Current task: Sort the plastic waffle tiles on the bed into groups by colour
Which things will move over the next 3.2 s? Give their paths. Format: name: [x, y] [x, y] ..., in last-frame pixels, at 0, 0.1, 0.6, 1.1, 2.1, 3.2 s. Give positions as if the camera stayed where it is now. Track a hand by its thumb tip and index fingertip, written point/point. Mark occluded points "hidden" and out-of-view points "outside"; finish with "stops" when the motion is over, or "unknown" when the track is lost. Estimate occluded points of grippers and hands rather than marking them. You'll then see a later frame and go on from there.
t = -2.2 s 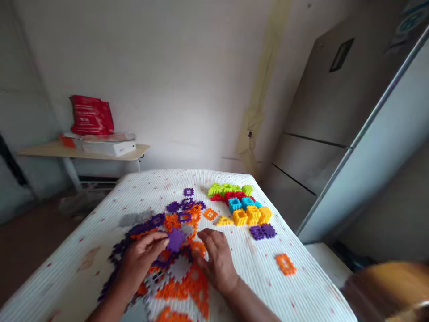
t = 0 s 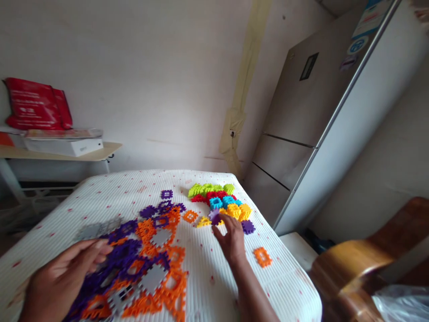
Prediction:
solid purple square tile: [215, 217] [243, 216] [249, 226] [247, 226] hidden [248, 226]
solid purple square tile: [147, 212] [147, 212] [147, 212] [147, 212] [128, 227] [158, 214]
right hand: [216, 227]/[217, 219] [241, 222]/[241, 218] [251, 229]/[252, 227] [250, 230]/[252, 227] [238, 222]/[237, 219] [200, 247]/[194, 245]

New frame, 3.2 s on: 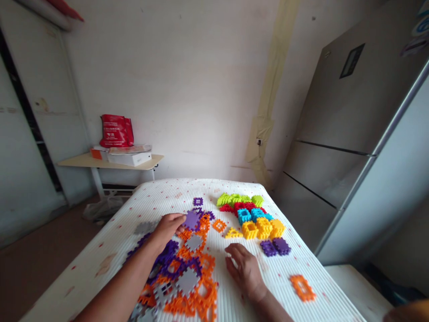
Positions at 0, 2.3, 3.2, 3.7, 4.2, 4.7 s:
solid purple square tile: [192, 219] [281, 243] stops
purple window tile: [208, 215] [208, 215] [208, 215] [208, 215] [204, 223] [197, 236]
left hand: [186, 215]/[186, 218] [154, 241]/[156, 240] [154, 243]/[154, 240] [135, 238]/[135, 237] [137, 240]/[137, 240] [148, 242]/[149, 242]
right hand: [230, 258]/[224, 255] [285, 250]/[282, 238] [286, 244]/[285, 234] [228, 224]/[220, 213] unknown

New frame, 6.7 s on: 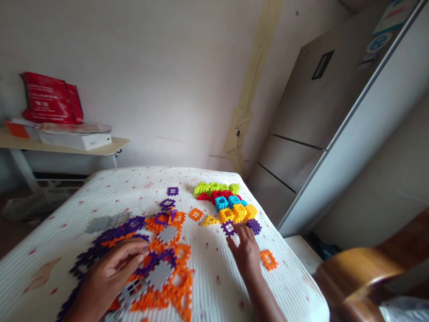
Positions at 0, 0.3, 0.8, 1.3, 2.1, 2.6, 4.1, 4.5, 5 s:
purple window tile: [229, 228] [242, 229] [241, 228] [241, 228] [241, 228] [241, 228] hidden hidden hidden
purple window tile: [173, 191] [173, 191] [173, 191] [173, 191] [173, 191] [173, 191] [241, 227] stops
left hand: [143, 255]/[143, 247] [145, 256]/[145, 249] [143, 256]/[144, 250] [143, 256]/[145, 251] [135, 251]/[135, 248] [91, 243]/[89, 240] unknown
right hand: [231, 237]/[231, 229] [246, 236]/[245, 233] [246, 238]/[245, 236] [247, 240]/[245, 245] [243, 237]/[241, 244] [186, 203]/[181, 200] [245, 238]/[242, 233] [245, 235]/[244, 233] [244, 233]/[242, 232]

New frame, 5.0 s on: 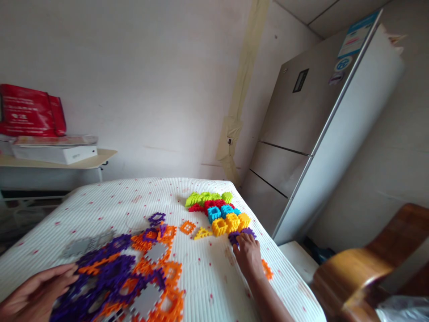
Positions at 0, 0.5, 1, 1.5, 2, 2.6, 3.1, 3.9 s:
right hand: [238, 244]/[236, 244] [236, 243]/[235, 242] [229, 243]/[225, 239] [176, 250]/[170, 252] [160, 234]/[165, 221] [144, 254]/[142, 242] [173, 243]/[164, 238] [174, 238]/[167, 242]

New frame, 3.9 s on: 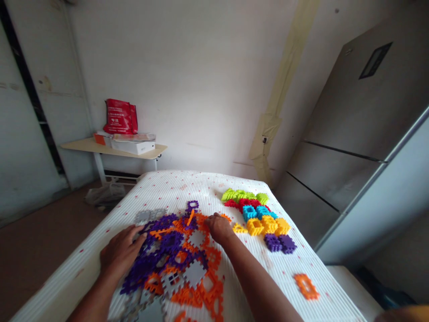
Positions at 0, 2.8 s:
orange square frame tile: [225, 218] [259, 275]
orange square frame tile: [306, 286] [299, 274]
right hand: [213, 227]/[208, 229] [307, 284]/[306, 272]

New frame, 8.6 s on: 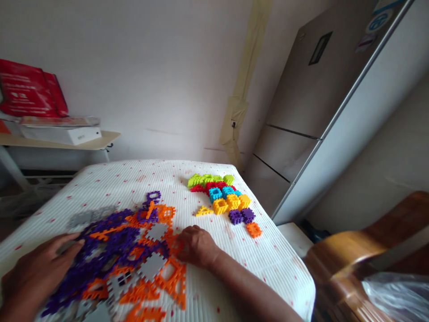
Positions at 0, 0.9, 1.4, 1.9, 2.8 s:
orange square tile: [176, 244] [255, 228] stops
right hand: [178, 259]/[177, 244] [260, 234]/[259, 228] [259, 236]/[257, 230] [257, 234]/[261, 226] [174, 218]/[165, 209]

